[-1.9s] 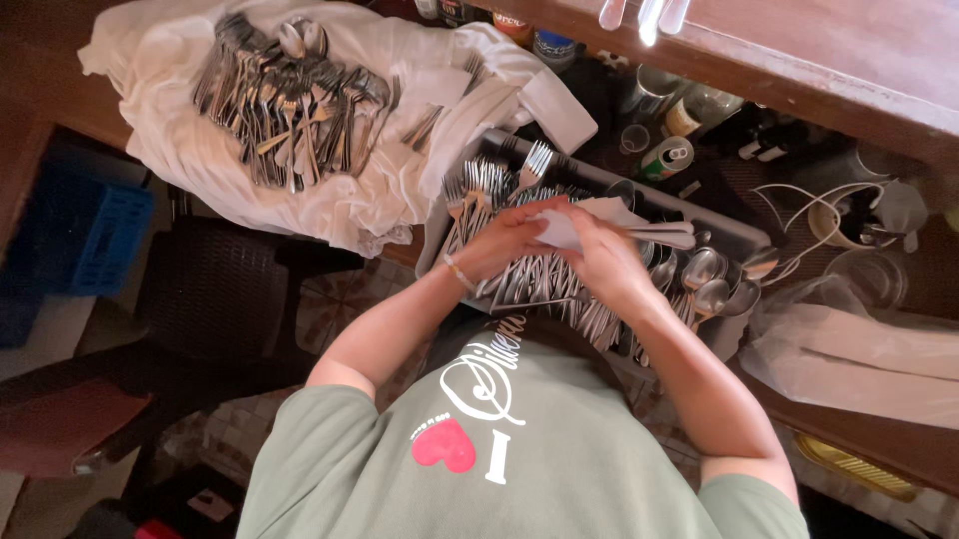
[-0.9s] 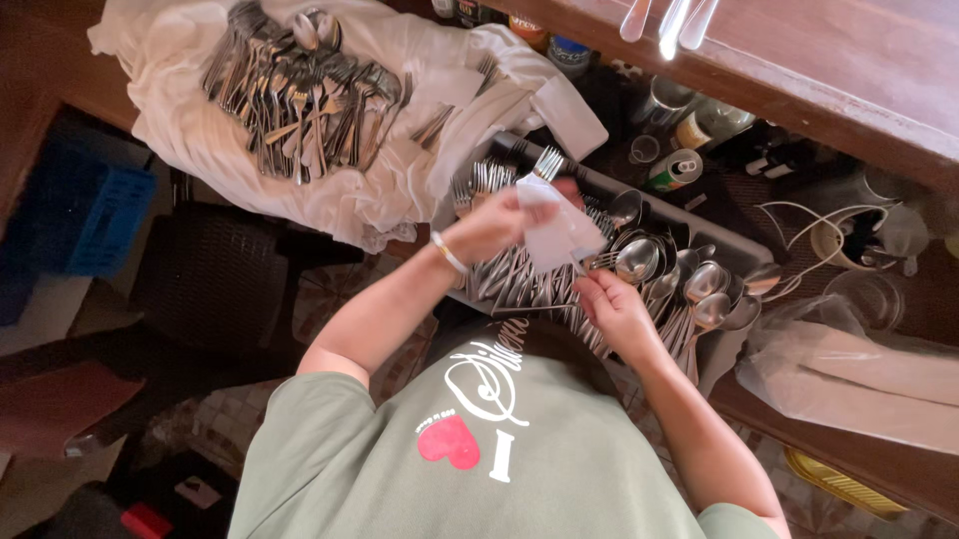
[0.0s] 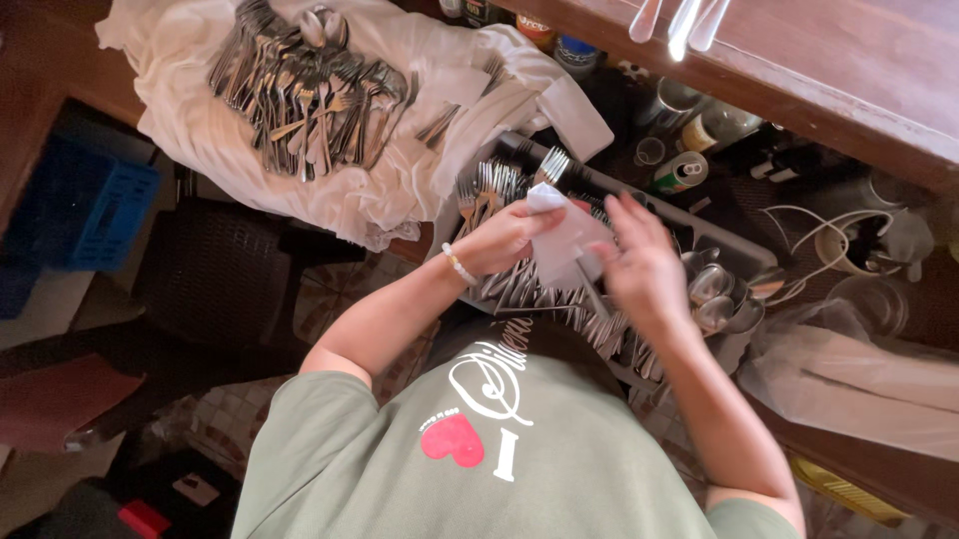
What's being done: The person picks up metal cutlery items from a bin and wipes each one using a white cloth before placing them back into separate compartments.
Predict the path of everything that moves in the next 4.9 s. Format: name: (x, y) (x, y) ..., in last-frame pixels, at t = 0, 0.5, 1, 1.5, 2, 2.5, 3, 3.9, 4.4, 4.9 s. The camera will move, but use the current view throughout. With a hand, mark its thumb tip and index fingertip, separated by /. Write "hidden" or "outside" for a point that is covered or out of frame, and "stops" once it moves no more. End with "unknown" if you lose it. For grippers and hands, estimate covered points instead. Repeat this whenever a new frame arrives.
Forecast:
metal utensil: (586, 281) (595, 296) (592, 293) (586, 254) (606, 242) (576, 277) (549, 269) (528, 264) (537, 249) (544, 319)
white paper napkin: (565, 240) (569, 243) (568, 248) (561, 223) (554, 213) (570, 218) (546, 179) (548, 199) (542, 188) (560, 195)
left hand: (559, 214)/(582, 211) (566, 221)/(594, 216) (567, 217)/(594, 211) (571, 207)/(592, 202) (568, 206)/(588, 196) (568, 207)/(589, 207) (540, 171)/(561, 184) (532, 205)/(545, 245) (534, 210)/(541, 245) (562, 230)/(569, 260)
right hand: (589, 251)/(600, 222) (601, 218)/(602, 215) (608, 230)/(573, 238) (575, 241)/(579, 213) (572, 258)/(577, 216) (583, 228)/(570, 229) (557, 285)/(534, 281) (521, 287)/(528, 276) (525, 287)/(540, 283) (545, 341)/(516, 342)

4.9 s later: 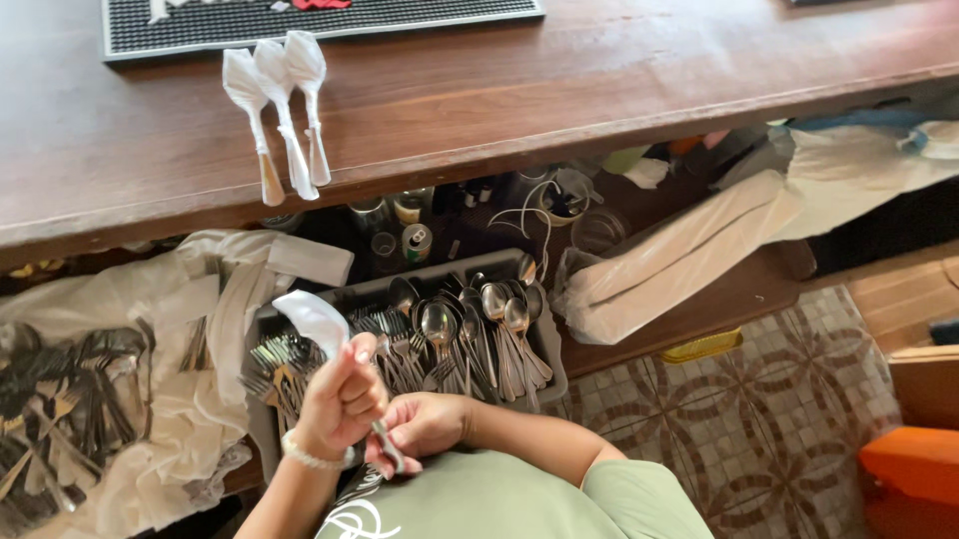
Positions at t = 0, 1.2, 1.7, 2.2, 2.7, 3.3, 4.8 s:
metal utensil: (375, 422) (357, 365) (405, 315) (407, 319) (407, 321) (393, 326) (363, 113)
white paper napkin: (315, 320) (343, 297) (402, 252) (398, 252) (396, 263) (391, 265) hidden
left hand: (336, 344)/(359, 362) (341, 325)/(366, 312) (394, 315)/(400, 307) (395, 313)/(399, 307) (393, 319)/(395, 310) (385, 323)/(388, 311) (305, 394)/(266, 383)
right hand: (391, 438)/(370, 456) (383, 395)/(380, 391) (408, 357)/(412, 352) (407, 352)/(414, 348) (411, 353)/(415, 339) (403, 362)/(397, 350) (319, 251)/(319, 246)

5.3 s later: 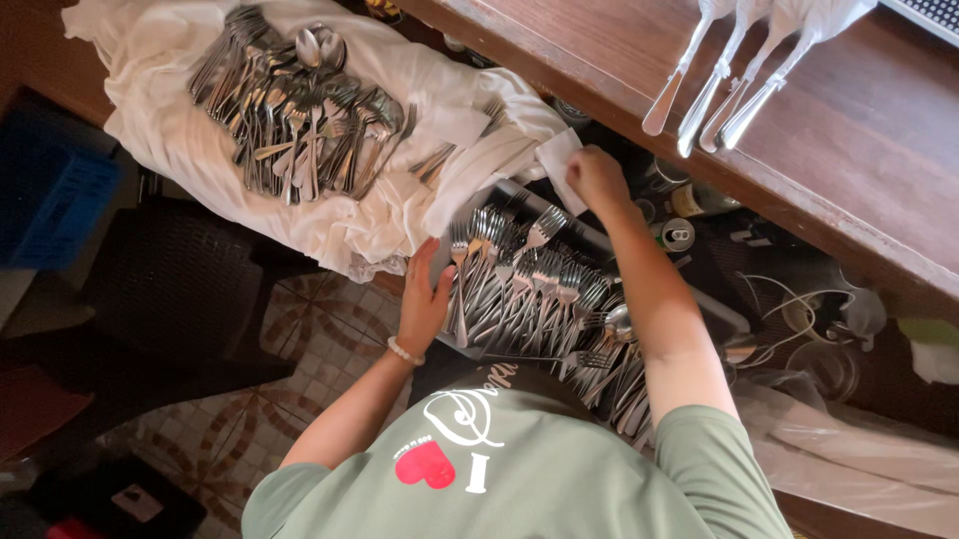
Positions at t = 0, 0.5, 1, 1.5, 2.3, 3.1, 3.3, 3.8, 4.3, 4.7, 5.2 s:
white paper napkin sheets: (562, 165) (600, 182) (628, 245) (560, 182) (611, 256) (607, 259) (602, 258) (589, 269) (485, 211) (321, 214) (321, 193)
left hand: (450, 270)/(436, 243) (531, 251)/(531, 223) (605, 245)/(604, 215) (536, 204)/(519, 205) (607, 260)/(606, 258) (583, 252)/(606, 250) (573, 249)/(597, 248) (562, 244)/(587, 244) (441, 218)/(454, 202) (273, 237)/(275, 213) (327, 208)/(335, 190)
right hand: (571, 171)/(575, 167) (640, 211)/(636, 207) (664, 278)/(657, 268) (672, 267)/(670, 259) (628, 272)/(635, 264) (629, 268)/(621, 260) (623, 273)/(618, 268) (596, 283)/(596, 282) (551, 198)/(550, 195) (506, 160)/(495, 146) (536, 162)/(536, 146)

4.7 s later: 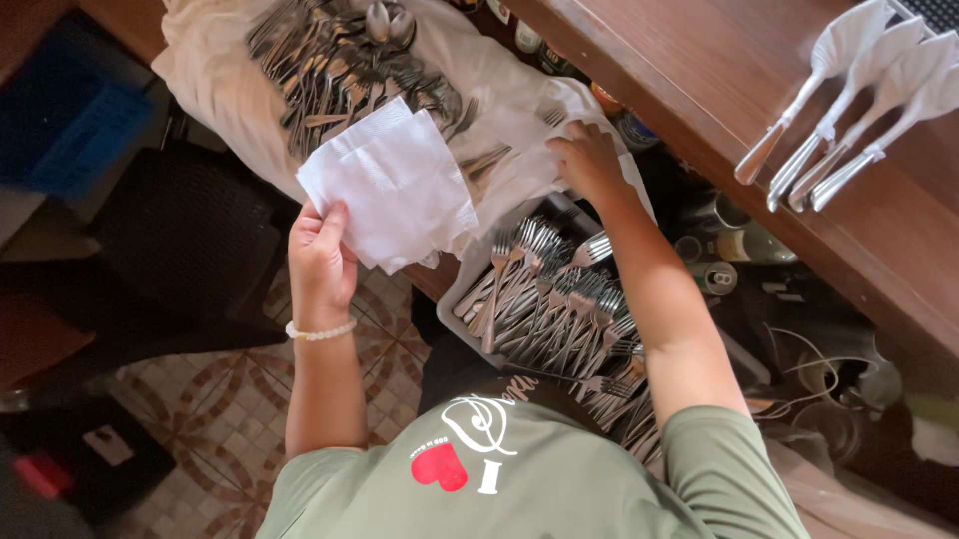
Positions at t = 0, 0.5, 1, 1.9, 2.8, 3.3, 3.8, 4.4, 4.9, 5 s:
white paper napkin sheets: (390, 186) (394, 165) (570, 214) (586, 236) (567, 222) (430, 183) (398, 173) (394, 162) (367, 134) (362, 148)
small white paper napkin: hidden (604, 164) (629, 284) (643, 263) hidden hidden hidden hidden hidden hidden
left hand: (343, 200)/(347, 177) (398, 180)/(408, 164) (560, 216)/(577, 202) (581, 238)/(597, 223) (551, 231)/(558, 215) (498, 188)/(503, 172) (389, 178)/(385, 157) (390, 158)/(384, 140) (360, 150)/(351, 130) (346, 150)/(344, 134)
right hand: (561, 164)/(552, 148) (602, 168)/(605, 151) (643, 262)/(662, 252) (614, 254)/(633, 245) (635, 306)/(670, 282) (728, 427)/(734, 421) (779, 422)/(780, 414) (775, 419)/(774, 410) (737, 353)/(739, 346) (719, 337)/(719, 329)

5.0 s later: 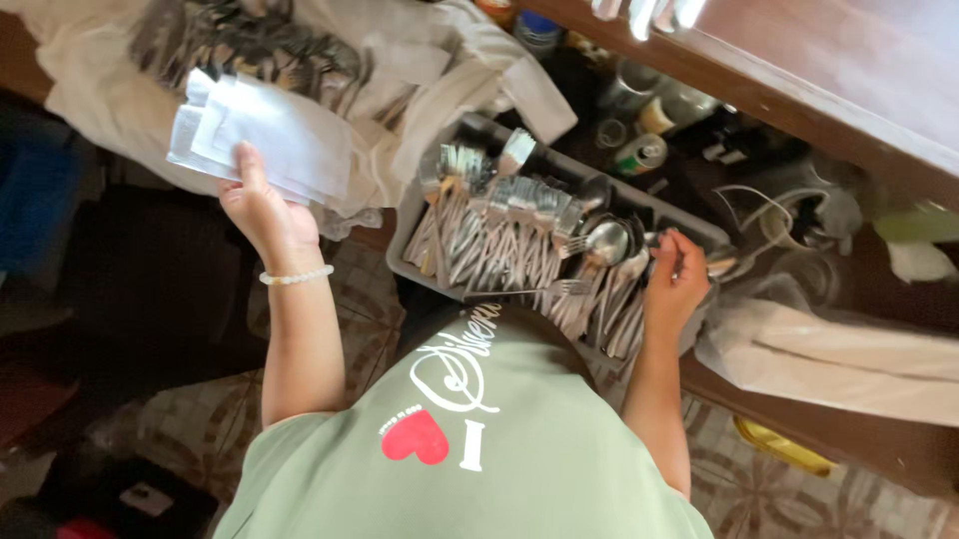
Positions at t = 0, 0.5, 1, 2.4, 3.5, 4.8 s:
white paper napkin sheets: (262, 138) (253, 157) (261, 158) (282, 154) (476, 178) (573, 215)
metal fork: (508, 162) (508, 162) (494, 152) (720, 281) (720, 317) (626, 268)
left hand: (245, 144)/(239, 128) (241, 167)/(232, 150) (249, 159)/(244, 147) (260, 162)/(262, 155) (476, 186)/(470, 158) (554, 195)/(590, 212)
right hand: (669, 240)/(670, 232) (526, 168)/(545, 165) (533, 131)/(541, 138) (691, 311)/(691, 310) (671, 323)/(675, 328) (625, 279)/(621, 276)

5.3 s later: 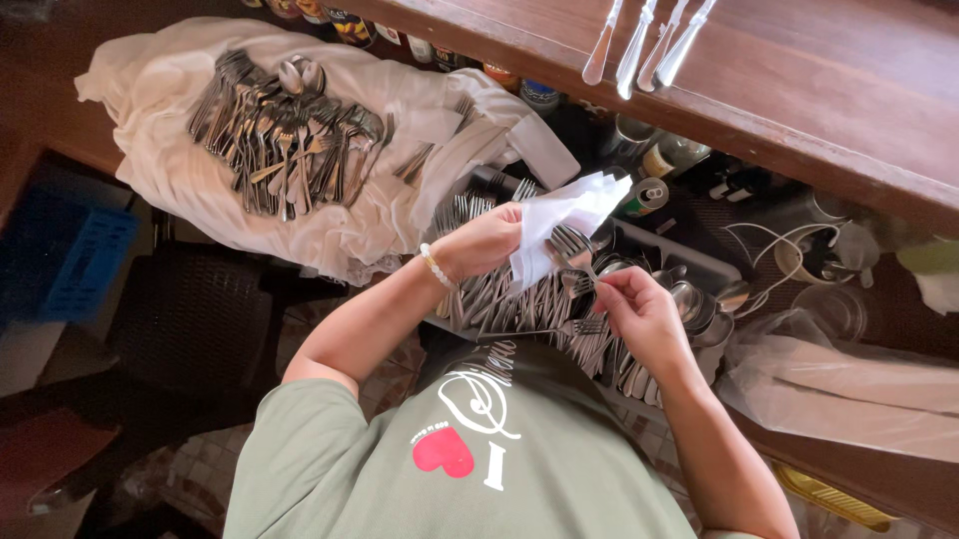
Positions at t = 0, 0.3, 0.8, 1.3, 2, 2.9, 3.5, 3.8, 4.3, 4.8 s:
white paper napkin sheets: (563, 220) (569, 222) (559, 246) (559, 272) (539, 241) (562, 228) (563, 238) (572, 239) (544, 243) (546, 240)
metal fork: (584, 265) (592, 275) (615, 311) (601, 287) (603, 237) (642, 205) (652, 246) (655, 259) (582, 272) (578, 284)
left hand: (551, 222)/(571, 228) (562, 235)/(582, 221) (555, 257)/(576, 253) (529, 243)/(553, 233) (524, 224)/(544, 187) (525, 209)/(540, 194) (539, 227)/(562, 207) (545, 236)/(564, 207) (522, 219)/(548, 194) (541, 227)/(568, 213)
right hand: (601, 288)/(599, 288) (598, 287)/(598, 286) (616, 296)/(616, 258) (630, 256)/(622, 244) (627, 249)/(623, 224) (543, 285)/(575, 222) (556, 235)/(555, 231) (558, 238)/(561, 210) (580, 283)/(578, 279) (577, 277)/(599, 249)

